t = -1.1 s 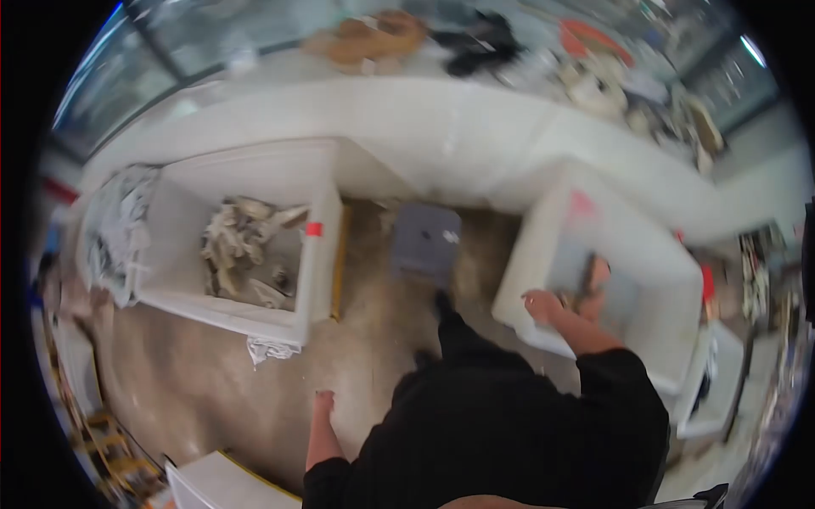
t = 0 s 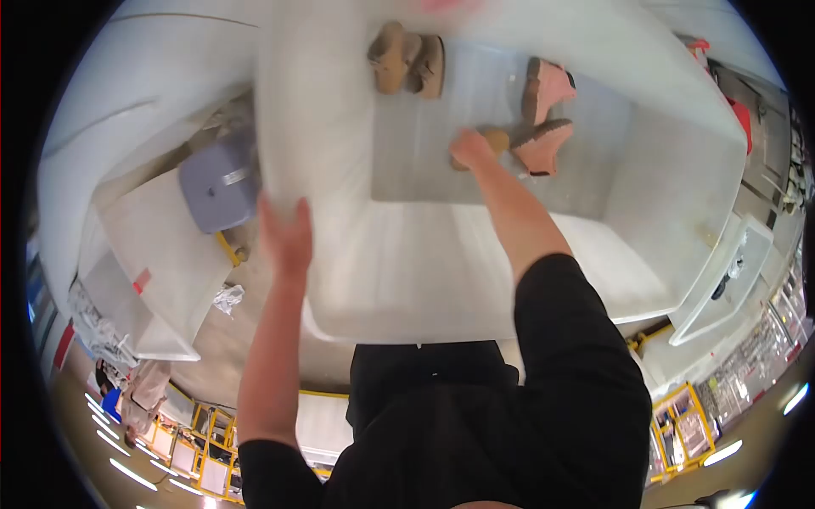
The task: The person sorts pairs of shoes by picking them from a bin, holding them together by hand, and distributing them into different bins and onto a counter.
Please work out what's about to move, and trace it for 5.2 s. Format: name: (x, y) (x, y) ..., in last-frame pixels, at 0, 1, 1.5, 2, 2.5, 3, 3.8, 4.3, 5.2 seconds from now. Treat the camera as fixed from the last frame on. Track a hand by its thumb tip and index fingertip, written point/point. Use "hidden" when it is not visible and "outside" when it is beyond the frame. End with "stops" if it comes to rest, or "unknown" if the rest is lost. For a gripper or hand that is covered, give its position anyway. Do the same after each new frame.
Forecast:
pair of tan suede clogs: (485, 144) (467, 161) (478, 132) (449, 192) (200, 336) (72, 365) hidden hidden hidden
left hand: (302, 199)/(263, 190) (304, 194)/(275, 188) (301, 198)/(274, 190) (289, 242)/(252, 214) (255, 389)/(251, 379) (252, 415)/(255, 410) (236, 412)/(243, 408) (226, 409)/(234, 404) (244, 416)/(250, 410)
right hand: (451, 144)/(457, 131) (455, 174)/(455, 173) (476, 130)/(479, 131) (447, 211)/(457, 188) (210, 369)/(210, 351) (74, 370)/(68, 358) unknown

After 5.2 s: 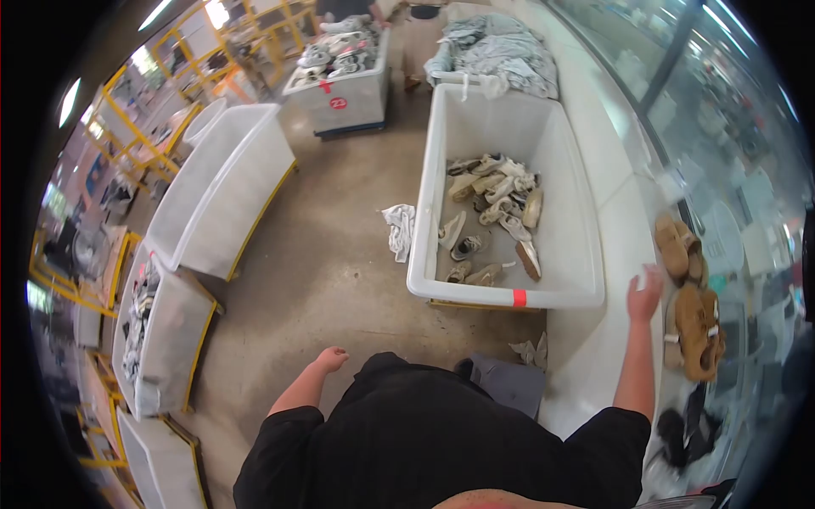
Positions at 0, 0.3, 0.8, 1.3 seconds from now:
left hand: (349, 356)/(344, 352) (339, 346)/(338, 341) (377, 380)/(377, 376) outside/(489, 505)
right hand: (637, 280)/(645, 267) (510, 428)/(514, 422) outside outside

